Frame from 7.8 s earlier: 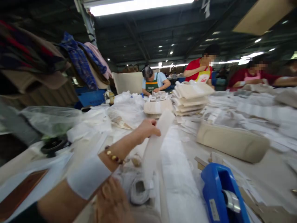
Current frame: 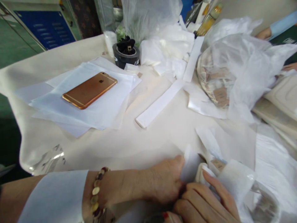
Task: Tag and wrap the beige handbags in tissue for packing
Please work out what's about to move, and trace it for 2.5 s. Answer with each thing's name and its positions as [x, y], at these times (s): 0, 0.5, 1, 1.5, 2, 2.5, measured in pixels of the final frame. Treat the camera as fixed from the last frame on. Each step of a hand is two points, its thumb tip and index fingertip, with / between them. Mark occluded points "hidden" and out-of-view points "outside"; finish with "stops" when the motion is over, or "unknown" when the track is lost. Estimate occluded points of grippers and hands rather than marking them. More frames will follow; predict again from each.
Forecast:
white tissue strip: [188, 166] [190, 167] [166, 185] [135, 208] [143, 219] hidden
beige handbag: hidden hidden outside outside [168, 217] outside
left hand: [184, 187]/[180, 176] [201, 191]/[205, 186] unknown

